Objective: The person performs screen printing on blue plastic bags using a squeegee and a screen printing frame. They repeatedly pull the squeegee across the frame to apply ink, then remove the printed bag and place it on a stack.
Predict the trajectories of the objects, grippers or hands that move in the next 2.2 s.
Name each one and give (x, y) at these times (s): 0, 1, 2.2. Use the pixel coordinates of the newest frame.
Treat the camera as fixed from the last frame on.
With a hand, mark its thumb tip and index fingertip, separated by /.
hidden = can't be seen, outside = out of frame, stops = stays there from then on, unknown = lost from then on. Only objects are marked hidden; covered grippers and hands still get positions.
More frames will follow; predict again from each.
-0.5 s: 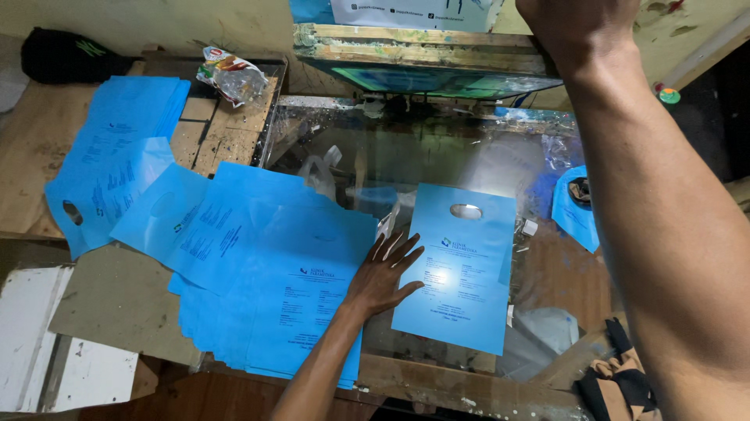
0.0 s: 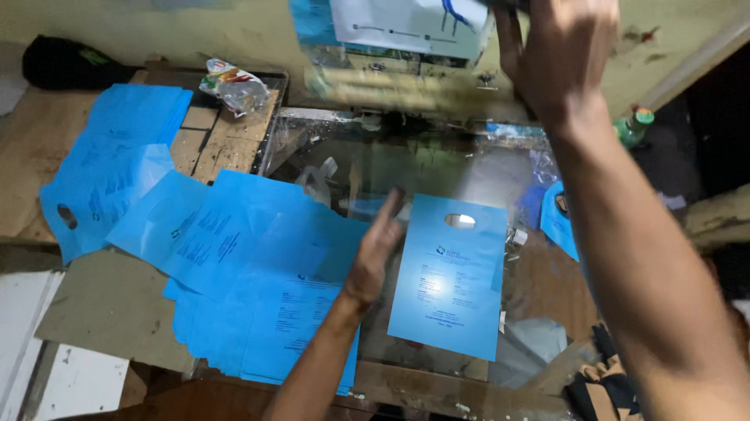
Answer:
wooden screen printing frame: (410, 84) (410, 201) (414, 84)
ink-stained squeegee: (506, 5) (445, 223) outside
blue printed plastic bag: (450, 276) (450, 276) (448, 295)
left hand: (395, 238)/(395, 202) (381, 288)/(388, 293) (413, 248)/(416, 240)
right hand: (506, 26)/outside (461, 235)/(451, 216) (495, 22)/outside

